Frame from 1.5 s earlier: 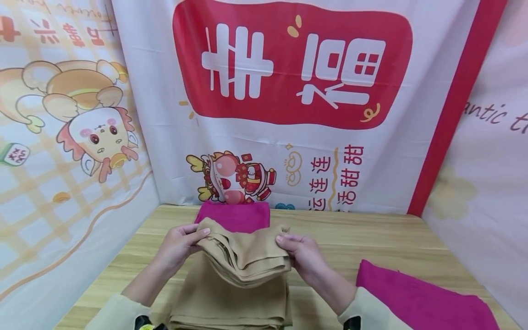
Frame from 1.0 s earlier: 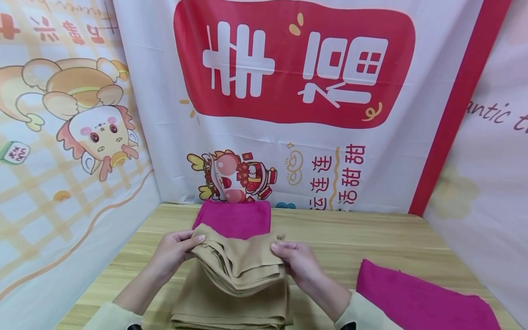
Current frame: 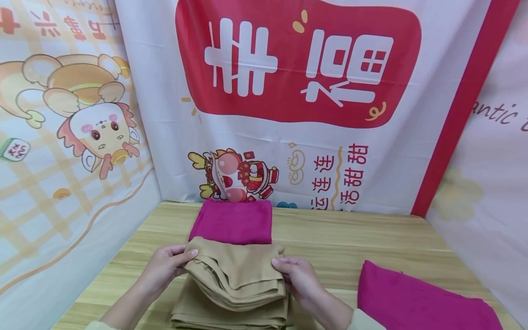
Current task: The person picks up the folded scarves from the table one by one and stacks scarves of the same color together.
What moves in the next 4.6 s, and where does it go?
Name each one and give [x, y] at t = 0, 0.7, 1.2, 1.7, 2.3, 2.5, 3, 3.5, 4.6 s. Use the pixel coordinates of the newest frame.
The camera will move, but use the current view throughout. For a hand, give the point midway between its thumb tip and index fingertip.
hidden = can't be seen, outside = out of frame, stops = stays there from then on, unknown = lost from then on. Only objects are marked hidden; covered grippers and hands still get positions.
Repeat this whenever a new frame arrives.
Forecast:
folded tan scarf: [235, 271] [233, 275] [232, 278] stops
left hand: [195, 250] [190, 262] [185, 275] [181, 286] [177, 295] [176, 298] [176, 299] [175, 298] [169, 268]
right hand: [267, 262] [271, 273] [269, 280] [271, 284] [274, 289] [275, 290] [275, 291] [275, 291] [290, 282]

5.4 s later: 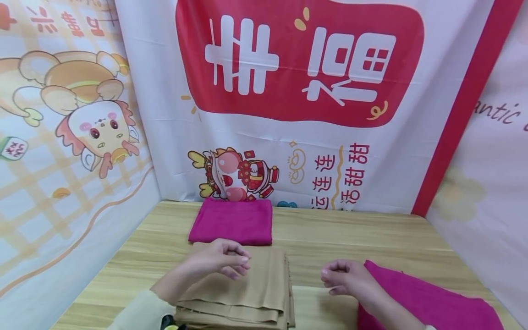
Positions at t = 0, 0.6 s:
left hand: [244, 258] [300, 264]
right hand: [318, 272] [366, 269]

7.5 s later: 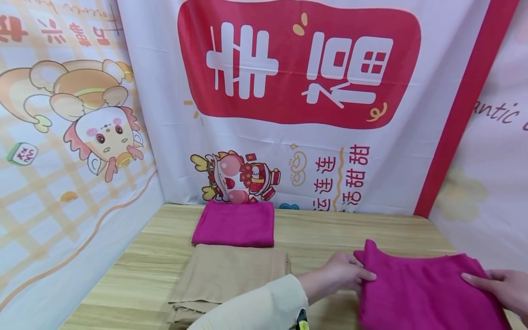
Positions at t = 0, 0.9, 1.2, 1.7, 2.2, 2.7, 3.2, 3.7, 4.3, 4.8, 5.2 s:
large folded magenta scarf: [427, 293] [404, 284] [397, 285] [385, 287] [379, 290] [377, 293] [377, 295] stops
left hand: [368, 275] [345, 266] [341, 268] [331, 270] [327, 275] [326, 278] [323, 282] [322, 285] [321, 284] [322, 283] [323, 280]
right hand: [463, 278] [436, 260] [425, 260] [411, 264] [405, 268] [402, 270] [401, 271] [400, 273] stops

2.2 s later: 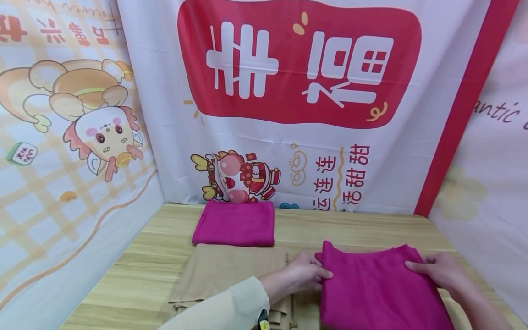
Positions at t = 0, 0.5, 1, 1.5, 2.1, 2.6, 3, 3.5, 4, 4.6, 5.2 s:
left hand: [327, 275] [326, 278] [324, 281] [322, 284] [321, 284] [323, 282] [323, 280] [323, 275] [321, 270] [304, 250] [268, 231]
right hand: [405, 268] [402, 270] [401, 271] [401, 273] [401, 276] [402, 277] [402, 276] [403, 274] [406, 267] [401, 252] [367, 236]

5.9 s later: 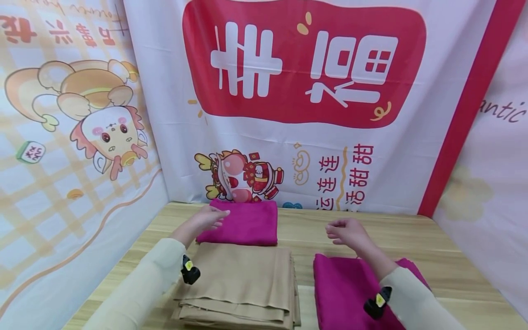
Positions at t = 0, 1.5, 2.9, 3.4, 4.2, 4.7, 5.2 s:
left hand: [223, 212] [200, 222] [204, 224] [205, 224] [207, 223] [208, 213] [207, 208]
right hand: [323, 226] [272, 227] [268, 225] [268, 226] [268, 226] [265, 219] [263, 214]

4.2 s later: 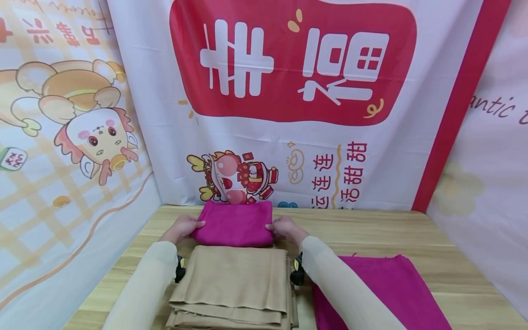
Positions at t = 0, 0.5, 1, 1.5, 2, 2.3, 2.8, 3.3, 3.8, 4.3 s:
small folded magenta scarf: [233, 224] [234, 223] [232, 223] [232, 221] [235, 219] [238, 218] [245, 217] [257, 218] [270, 218] [280, 219]
left hand: [201, 225] [202, 215] [200, 210] [200, 204] [203, 201] [207, 199] [215, 198] [226, 198] [236, 199] [245, 200]
right hand: [263, 227] [260, 220] [258, 215] [256, 211] [259, 207] [262, 206] [269, 204] [280, 203] [295, 203] [304, 203]

